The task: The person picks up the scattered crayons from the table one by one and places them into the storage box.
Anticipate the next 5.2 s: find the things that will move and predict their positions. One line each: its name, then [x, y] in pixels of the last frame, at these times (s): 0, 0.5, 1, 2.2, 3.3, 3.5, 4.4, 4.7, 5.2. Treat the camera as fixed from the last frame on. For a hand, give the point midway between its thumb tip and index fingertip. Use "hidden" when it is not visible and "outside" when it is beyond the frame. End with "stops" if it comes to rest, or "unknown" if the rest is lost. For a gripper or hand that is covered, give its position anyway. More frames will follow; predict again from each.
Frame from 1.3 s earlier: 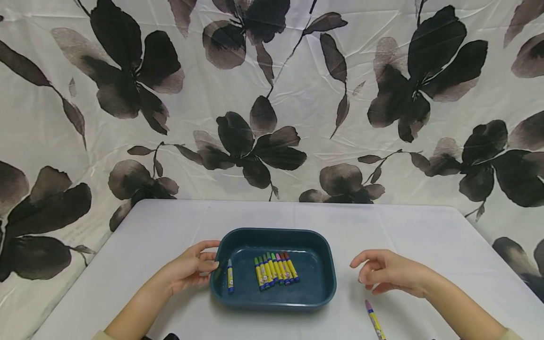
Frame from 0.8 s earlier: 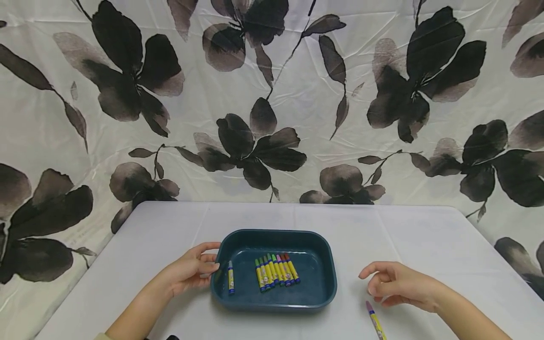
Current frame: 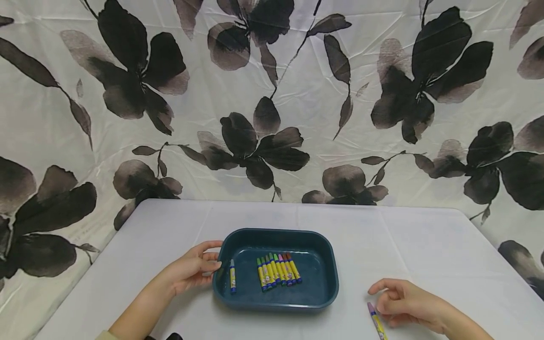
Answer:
pink-purple crayon with yellow wrapper: [377, 322] [377, 322] [377, 322] [378, 321] [370, 277] [367, 272] [327, 251] [315, 247] [294, 244]
right hand: [364, 298] [366, 301] [362, 306] [360, 309] [352, 264] [348, 259] [312, 240] [300, 237] [280, 233]

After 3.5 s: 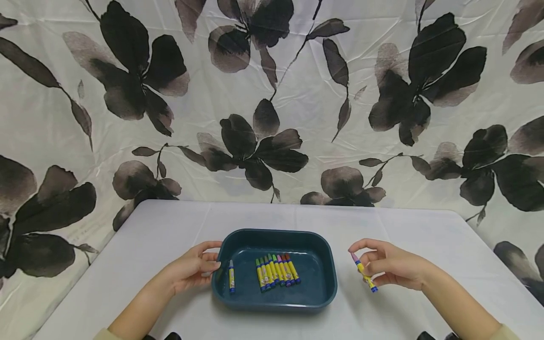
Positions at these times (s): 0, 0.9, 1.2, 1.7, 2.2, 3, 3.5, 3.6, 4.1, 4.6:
pink-purple crayon with yellow wrapper: [365, 272] [325, 251] [314, 247] [293, 245] [274, 249] [254, 266] [252, 273] [253, 272] [253, 272] [233, 281]
right hand: [346, 259] [311, 240] [299, 238] [279, 233] [262, 239] [242, 256] [240, 263] stops

